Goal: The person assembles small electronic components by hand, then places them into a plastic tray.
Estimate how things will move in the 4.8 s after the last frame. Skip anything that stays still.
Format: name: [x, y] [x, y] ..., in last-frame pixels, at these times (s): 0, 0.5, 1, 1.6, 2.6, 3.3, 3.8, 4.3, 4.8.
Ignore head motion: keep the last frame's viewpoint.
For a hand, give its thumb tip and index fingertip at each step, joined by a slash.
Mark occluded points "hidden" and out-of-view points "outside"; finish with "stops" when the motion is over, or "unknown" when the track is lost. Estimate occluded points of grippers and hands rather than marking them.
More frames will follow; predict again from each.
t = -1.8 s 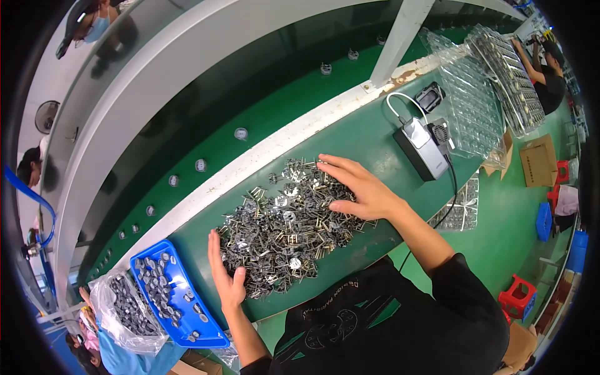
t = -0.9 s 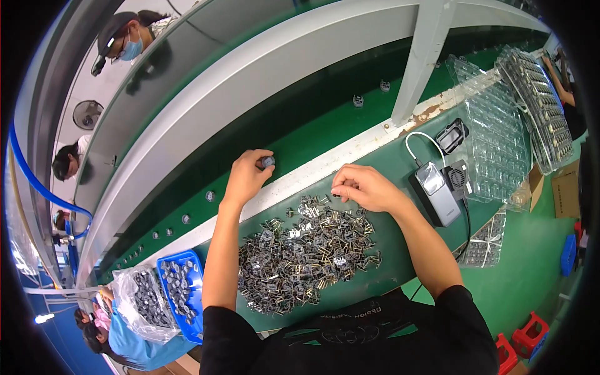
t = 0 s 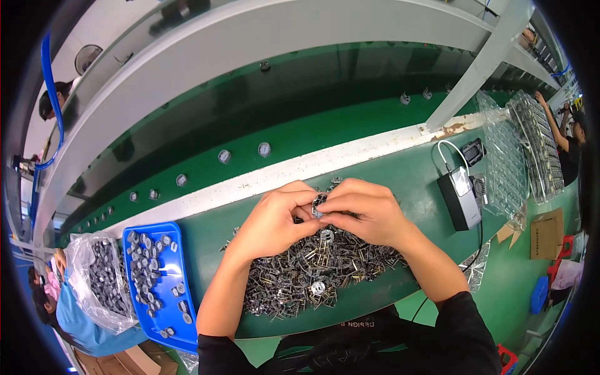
round gray plastic housing: [318, 210] [326, 206] [326, 207] [332, 202] [396, 110] stops
round gray plastic housing: [264, 149] [264, 149] [264, 149] [264, 149] [293, 138] [327, 173] [339, 188] [311, 159] [262, 135]
metal pin insert: [320, 200] [339, 199] [329, 204] [337, 197] [396, 108] stops
metal pin insert: hidden hidden hidden hidden [375, 176] [379, 167] [368, 180] [325, 155] [320, 145]
left hand: [320, 225]/[323, 200] [323, 223]/[328, 198] [326, 223]/[330, 196] [323, 222]/[330, 196] [292, 136]/[290, 124] [321, 187]/[320, 160] [329, 203]/[327, 179] [295, 162]/[293, 152] [258, 132]/[251, 126]
right hand: [324, 219]/[319, 207] [336, 214]/[337, 199] [334, 209]/[335, 202] [331, 212]/[329, 202] [356, 186]/[354, 178] [345, 181]/[348, 174] [338, 189]/[346, 188] [352, 176]/[347, 168] [350, 189]/[347, 182]

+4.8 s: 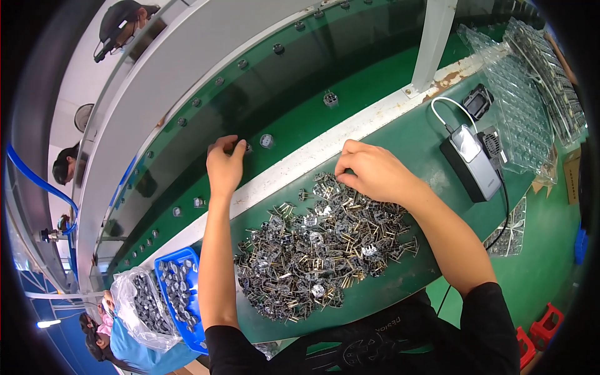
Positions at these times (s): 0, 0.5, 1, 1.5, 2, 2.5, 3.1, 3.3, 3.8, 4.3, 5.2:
round gray plastic housing: [266, 141] [271, 141] [279, 175] [304, 197] [299, 198] [287, 145] [280, 124] stops
round gray plastic housing: [223, 178] [223, 178] [223, 178] [223, 178] [223, 178] [223, 178] [223, 178] [223, 178] [233, 187] [276, 223] [262, 132]
metal pin insert: [276, 153] [262, 145] [247, 137] [247, 137] [247, 137] [247, 137] [240, 141] [240, 143] [237, 147] [237, 147] hidden
metal pin insert: hidden hidden [348, 169] [285, 195] [289, 196] [286, 144] [280, 122] stops
metal pin insert: hidden hidden hidden hidden hidden hidden [326, 171] [332, 169] [325, 160] [288, 217] [261, 131]
left hand: [247, 143]/[241, 138] [276, 150]/[269, 136] [287, 187]/[280, 159] [322, 208]/[305, 187] [313, 205]/[305, 189] [287, 144]/[282, 140] [244, 137]/[239, 137] [257, 148]/[247, 142] [264, 182]/[257, 163] [318, 227]/[313, 201] [265, 133]/[261, 129]
right hand: [347, 178]/[343, 171] [350, 182]/[349, 176] [356, 167]/[356, 163] [321, 193]/[322, 186] [324, 200]/[315, 188] [341, 184]/[335, 171] [348, 172]/[338, 163] [342, 175]/[339, 168] [345, 155]/[335, 144] [322, 206]/[316, 200] [348, 176]/[331, 168]

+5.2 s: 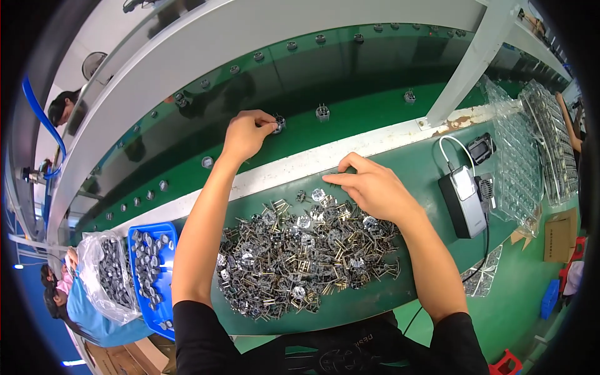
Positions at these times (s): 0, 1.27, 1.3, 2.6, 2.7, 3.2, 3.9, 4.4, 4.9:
round gray plastic housing: [278, 124] [299, 108] stops
round gray plastic housing: [212, 166] [212, 166] [212, 166] [259, 168] [254, 165] [262, 161] [287, 124] stops
round gray plastic housing: [207, 162] [207, 162] [207, 162] [207, 162] [207, 162] [207, 162] [240, 152] [259, 146] [288, 172]
metal pin insert: [278, 122] [299, 106] stops
metal pin insert: hidden [349, 161] [349, 162] [255, 162] [253, 160] [261, 160] [287, 122] stops
metal pin insert: hidden hidden hidden hidden hidden hidden hidden [304, 186] [291, 166]
left hand: [274, 125]/[270, 121] [284, 128]/[287, 119] [283, 127]/[286, 119] [292, 188]/[277, 170] [291, 186]/[271, 171] [290, 174]/[288, 157] [278, 129]/[276, 121] [261, 157]/[263, 140] [296, 187]/[300, 165]
right hand: [347, 187]/[332, 176] [354, 184]/[351, 174] [353, 184]/[351, 175] [286, 174]/[290, 167] [284, 173]/[290, 168] [293, 166]/[289, 158] [308, 204]/[308, 199] [310, 198]/[301, 189] [314, 173]/[304, 165]

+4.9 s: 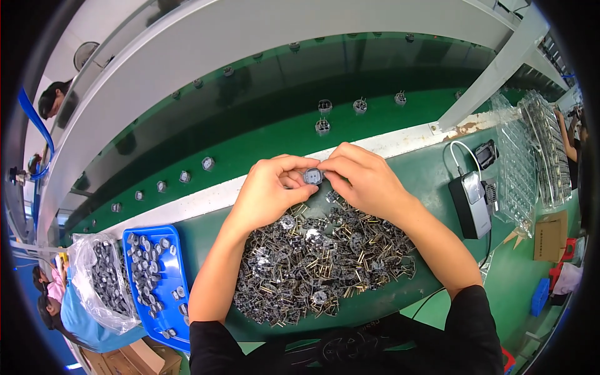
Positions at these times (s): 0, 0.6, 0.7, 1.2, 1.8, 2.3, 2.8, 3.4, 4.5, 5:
round gray plastic housing: [312, 176] [297, 167] [300, 169] [311, 176] [316, 182] [282, 139] [341, 123] stops
round gray plastic housing: [208, 163] [208, 163] [208, 163] [208, 163] [208, 163] [230, 154] [246, 148] [267, 160] [322, 185] [300, 135]
metal pin insert: [323, 172] [358, 165] [353, 164] [322, 170] [315, 180] [284, 138] [341, 121] stops
metal pin insert: hidden hidden hidden hidden hidden hidden hidden [349, 203] [323, 184] [302, 134]
left hand: [312, 190]/[315, 167] [298, 181]/[303, 159] [301, 184]/[305, 160] [314, 190]/[319, 166] [319, 192]/[323, 172] [281, 139]/[279, 129] [245, 156]/[246, 135] [287, 169]/[287, 145] [329, 191]/[321, 172] [287, 134]/[282, 128]
right hand: [331, 176]/[323, 168] [363, 170]/[350, 162] [361, 169]/[348, 158] [328, 171]/[322, 157] [323, 180]/[318, 171] [340, 197]/[326, 196] [341, 197]/[326, 196] [358, 204]/[351, 198] [331, 182]/[329, 173] [356, 203]/[344, 201]

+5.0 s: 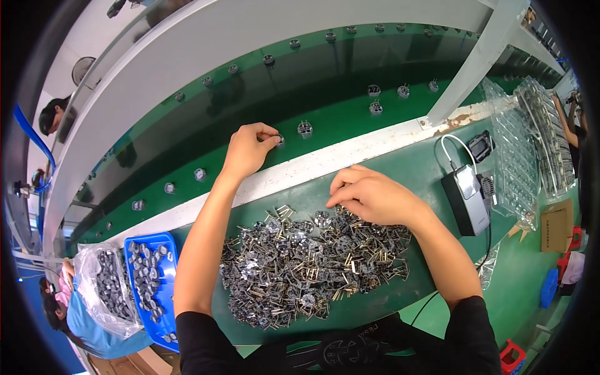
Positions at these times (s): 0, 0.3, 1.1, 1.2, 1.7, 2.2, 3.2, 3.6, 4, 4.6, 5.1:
round gray plastic housing: [278, 141] [293, 135] stops
round gray plastic housing: [186, 179] [186, 179] [270, 169] [272, 174] [309, 190] [323, 202] [322, 191] [291, 137] [305, 131] stops
round gray plastic housing: [200, 174] [200, 174] [200, 174] [200, 174] [200, 174] [200, 174] [200, 174] [226, 163] [253, 152] [299, 179] [319, 196]
metal pin insert: [279, 140] [293, 133] stops
metal pin insert: hidden hidden hidden hidden [341, 187] [329, 197] [322, 190] [292, 136] [306, 129] stops
metal pin insert: hidden hidden hidden hidden hidden hidden hidden hidden [349, 205] [341, 192] [328, 193]
left hand: [276, 140]/[271, 135] [240, 156]/[242, 139] [279, 179]/[279, 156] [278, 185]/[281, 159] [314, 210]/[313, 184] [325, 221]/[317, 197] [321, 205]/[319, 185] [279, 137]/[276, 131] [250, 152]/[248, 136] [298, 196]/[298, 170] [322, 215]/[321, 189]
right hand: [345, 205]/[333, 204] [346, 203]/[338, 199] [353, 198]/[348, 187] [359, 192]/[354, 180] [348, 196]/[334, 182] [331, 205]/[335, 196] [332, 201]/[327, 194] [354, 207]/[340, 200] [349, 210]/[346, 205] [343, 204]/[335, 189] [334, 210]/[329, 198]

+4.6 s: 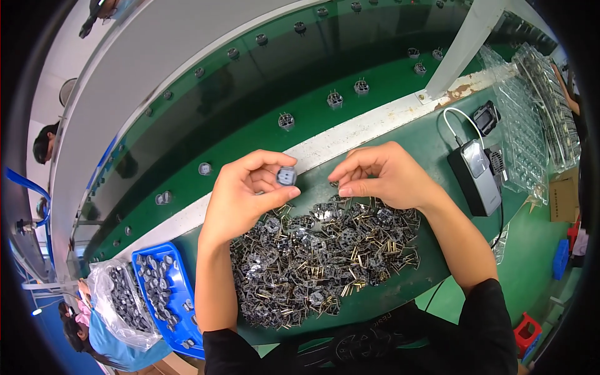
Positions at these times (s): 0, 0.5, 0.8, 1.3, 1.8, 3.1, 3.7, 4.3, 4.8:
round gray plastic housing: [287, 175] [310, 192] [314, 192] [323, 195] [271, 135] [305, 111] stops
round gray plastic housing: [204, 169] [204, 169] [204, 169] [204, 169] hidden [298, 188] [316, 200] [251, 147] [259, 140]
round gray plastic housing: [167, 196] [167, 196] [167, 196] [167, 196] [167, 196] [167, 196] [167, 196] [195, 176] [210, 167]
metal pin insert: [336, 185] [320, 189] [324, 194] [322, 195] [272, 134] [305, 109] stops
metal pin insert: hidden hidden hidden hidden [339, 191] [328, 187] [317, 198] [252, 146] [259, 139]
left hand: [292, 191]/[289, 162] [320, 209]/[317, 180] [324, 210]/[319, 182] [321, 209]/[314, 184] [266, 134]/[262, 129] [302, 203]/[300, 172] [322, 213]/[319, 183] [251, 146]/[248, 138] [204, 167]/[200, 155]
right hand: [341, 194]/[331, 179] [332, 203]/[325, 191] [335, 197]/[334, 189] [328, 195]/[338, 192] [344, 186]/[330, 179] [328, 191]/[328, 181] [328, 197]/[326, 189] [344, 201]/[330, 198] [351, 204]/[336, 194]

